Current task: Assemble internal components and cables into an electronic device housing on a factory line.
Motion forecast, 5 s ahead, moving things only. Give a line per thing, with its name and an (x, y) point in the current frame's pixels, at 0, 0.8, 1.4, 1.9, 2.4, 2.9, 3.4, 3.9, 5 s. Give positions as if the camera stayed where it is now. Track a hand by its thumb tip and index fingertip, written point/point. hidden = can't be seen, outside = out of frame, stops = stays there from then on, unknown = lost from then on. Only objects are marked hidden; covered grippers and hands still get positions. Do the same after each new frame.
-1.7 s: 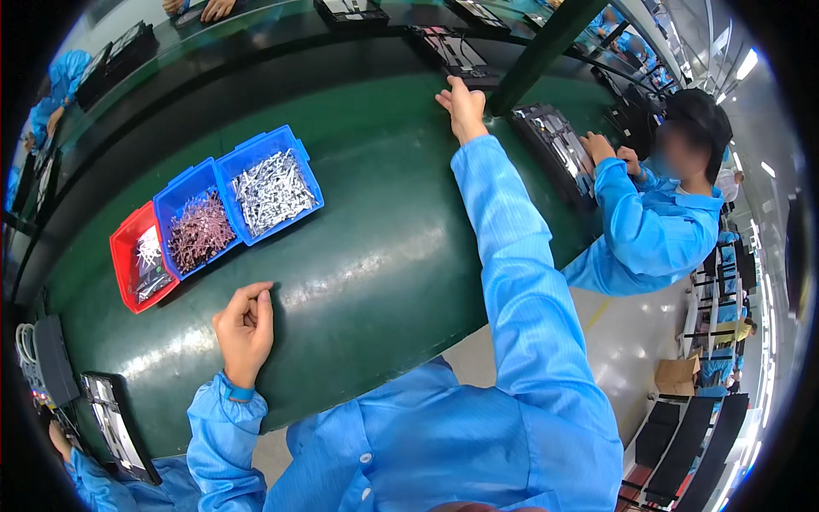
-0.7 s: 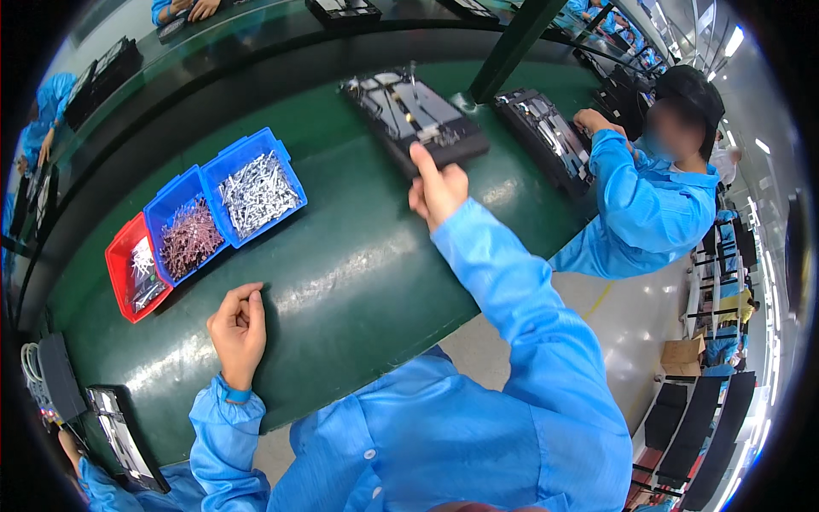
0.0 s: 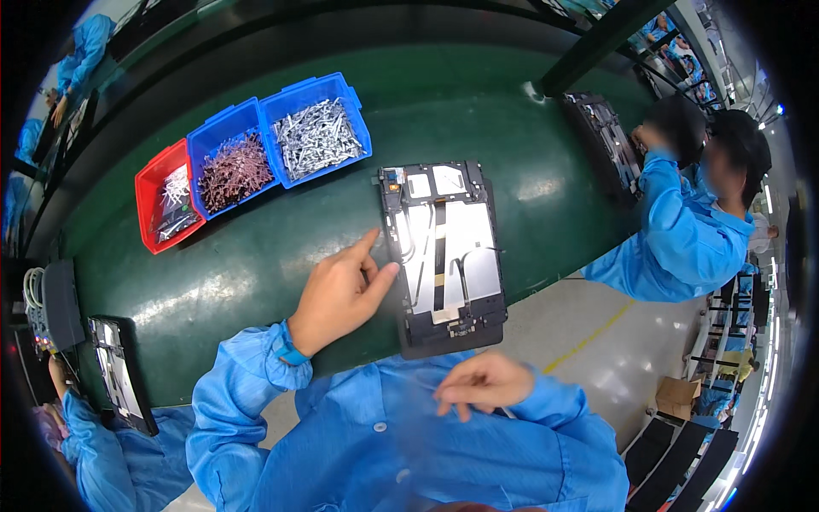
open black tablet housing: (442, 253) (411, 290) (371, 319) (373, 313) stops
small pink-tabbed component: hidden hidden hidden hidden hidden hidden (336, 303) (323, 302) (314, 288)
left hand: (390, 270)/(374, 231) (395, 387)/(388, 313) (326, 304)/(294, 274) (231, 197)/(224, 191) (219, 187)/(214, 184) (257, 240)/(255, 231) (335, 312)/(331, 303) (311, 328)/(312, 305) (306, 290)/(302, 292)
right hand: (447, 391)/(444, 403) (442, 195)/(458, 202) (395, 224)/(400, 217) (423, 176)/(424, 193) (423, 178)/(420, 194) (428, 178)/(424, 176) (352, 309)/(340, 295) (341, 300)/(333, 294) (333, 291)/(330, 287)

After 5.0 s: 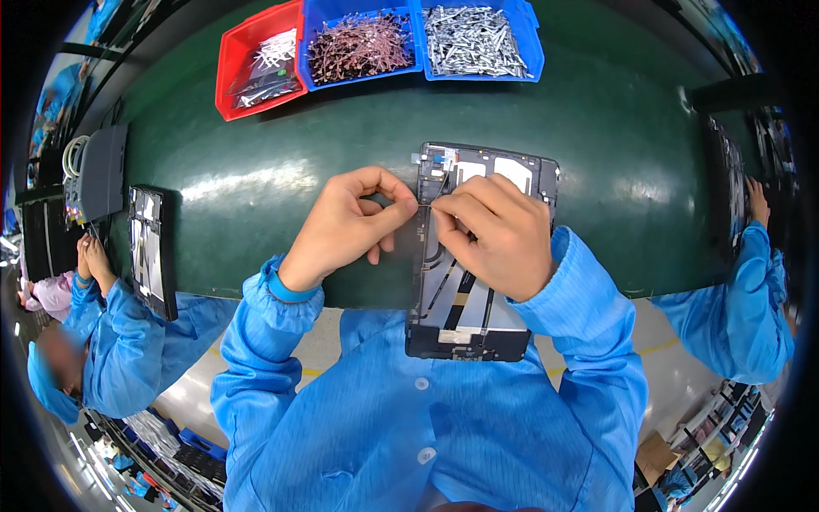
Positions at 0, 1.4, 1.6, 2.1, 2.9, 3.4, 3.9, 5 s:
silver button strip: hidden hidden hidden hidden (513, 36) (476, 181) (467, 182) (527, 219)
left hand: (414, 204)/(405, 205) (414, 206)/(406, 201) (424, 203)/(412, 196) (409, 186)/(399, 189) (411, 181)/(402, 183) (459, 189)/(469, 189) (454, 187)/(453, 184) (418, 268)/(400, 217)
right hand: (448, 216)/(448, 211) (455, 218)/(466, 215) (457, 210)/(467, 207) (474, 53)/(479, 45) (486, 37)/(487, 34) (489, 178)/(491, 167) (482, 195)/(478, 182) (535, 214)/(539, 206)

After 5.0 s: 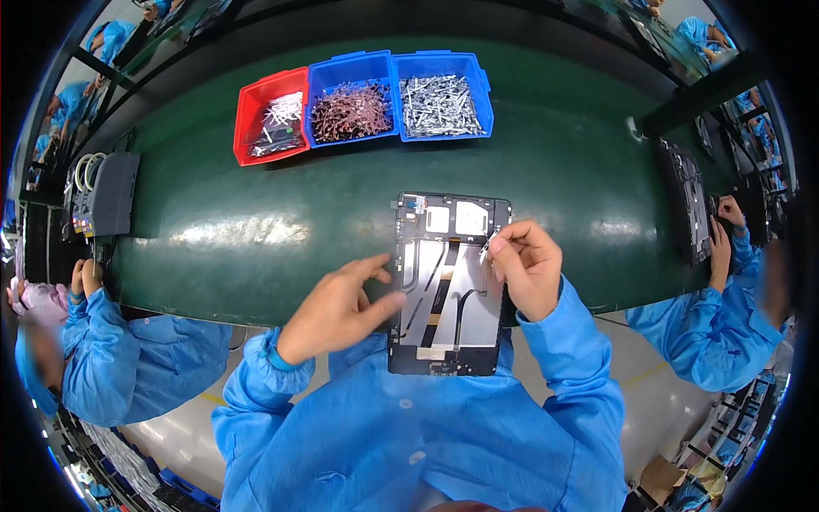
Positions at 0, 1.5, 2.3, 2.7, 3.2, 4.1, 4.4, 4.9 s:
open black tablet housing: (449, 284) (380, 202) (386, 204) (388, 204) (376, 216) (187, 213) stops
silver button strip: (486, 251) (409, 291) (418, 287) (423, 286) (410, 291) hidden hidden hidden
left hand: (396, 295)/(382, 256) (387, 256)/(356, 207) (398, 259)/(358, 205) (398, 256)/(365, 212) (391, 263)/(353, 210) (159, 206)/(156, 205) (252, 153)/(254, 144) (314, 139)/(313, 131)
right hand: (493, 246)/(495, 239) (413, 285)/(417, 278) (427, 286)/(427, 282) (425, 269)/(423, 256) (407, 336)/(416, 251) (565, 147)/(567, 148) (564, 137)/(566, 138) (556, 139)/(560, 139)

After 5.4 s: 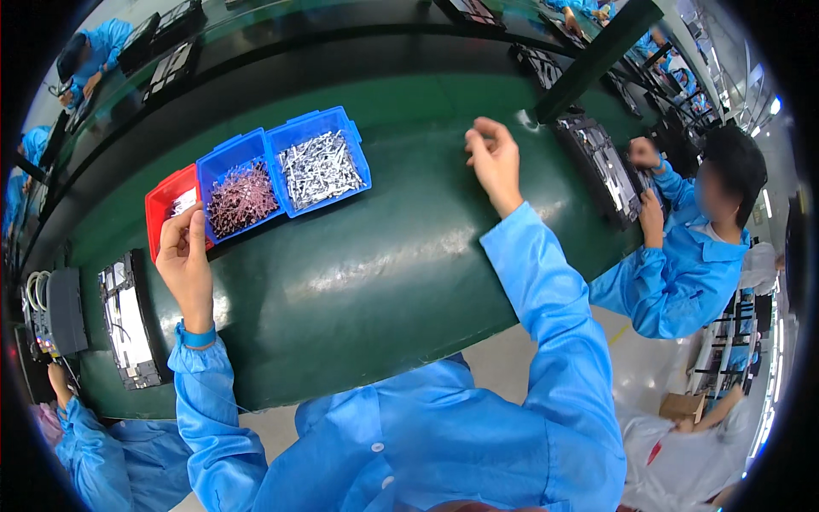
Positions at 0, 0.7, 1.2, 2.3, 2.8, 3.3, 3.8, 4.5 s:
open black tablet housing: (537, 67) (515, 63) (524, 58) (435, 287) (405, 329) stops
small pink-tabbed component: hidden (327, 285) (202, 281) hidden hidden hidden hidden hidden
left hand: (197, 215)/(199, 210) (325, 280)/(324, 272) (218, 238)/(207, 225) (342, 277)/(337, 274) (343, 310)/(341, 307) (347, 316)/(338, 312) (352, 321)/(339, 317) (351, 310)/(339, 307)
right hand: (470, 133)/(476, 123) (524, 76)/(520, 86) (525, 62)/(525, 67) (444, 375)/(431, 370) (406, 305)/(404, 299) (380, 272)/(386, 267) (381, 274)/(387, 266) (394, 277)/(390, 271)

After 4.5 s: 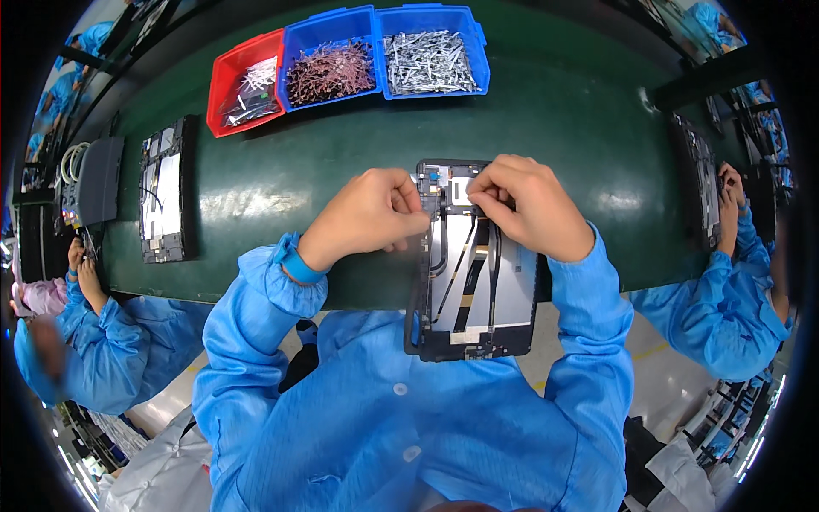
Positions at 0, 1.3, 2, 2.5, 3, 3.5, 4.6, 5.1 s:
left hand: (425, 222)/(411, 215) (428, 210)/(407, 198) (428, 206)/(418, 190) (426, 206)/(415, 189) (489, 281)/(476, 246) (481, 257)/(486, 206) (513, 208)/(510, 199) (513, 207)/(509, 196)
right hand: (483, 198)/(482, 190) (491, 214)/(491, 208) (491, 195)/(494, 189) (502, 207)/(510, 205) (527, 210)/(528, 202) (539, 229)/(543, 221) (543, 223)/(544, 219) (544, 222)/(546, 219)

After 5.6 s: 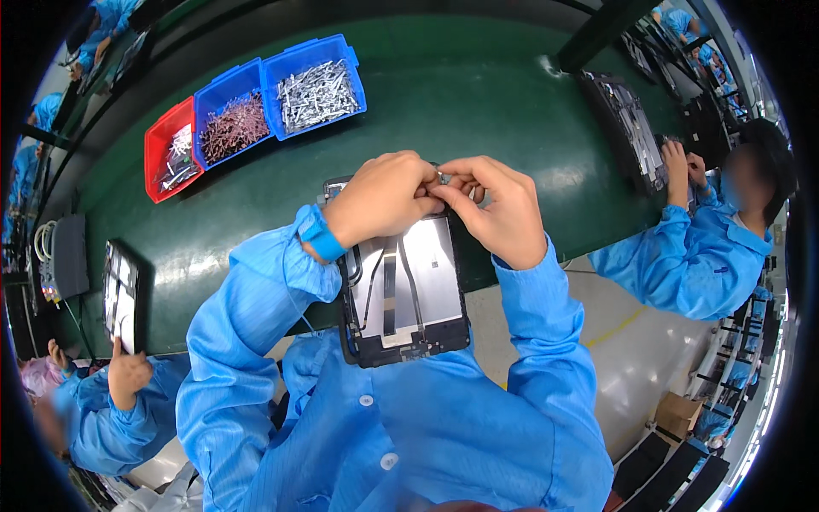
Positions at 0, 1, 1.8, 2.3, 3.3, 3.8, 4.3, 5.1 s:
left hand: (431, 208)/(425, 201) (423, 203)/(419, 197) (342, 239)/(341, 219) (419, 207)/(417, 197) (412, 207)/(419, 191) (340, 298)/(336, 297) (359, 279)/(338, 283) (356, 258)/(337, 268)
right hand: (445, 189)/(447, 171) (444, 211)/(456, 209) (441, 207)/(456, 206) (439, 208)/(453, 207) (442, 214)/(453, 212) (385, 252)/(376, 245) (343, 183)/(362, 180) (357, 225)/(351, 213)

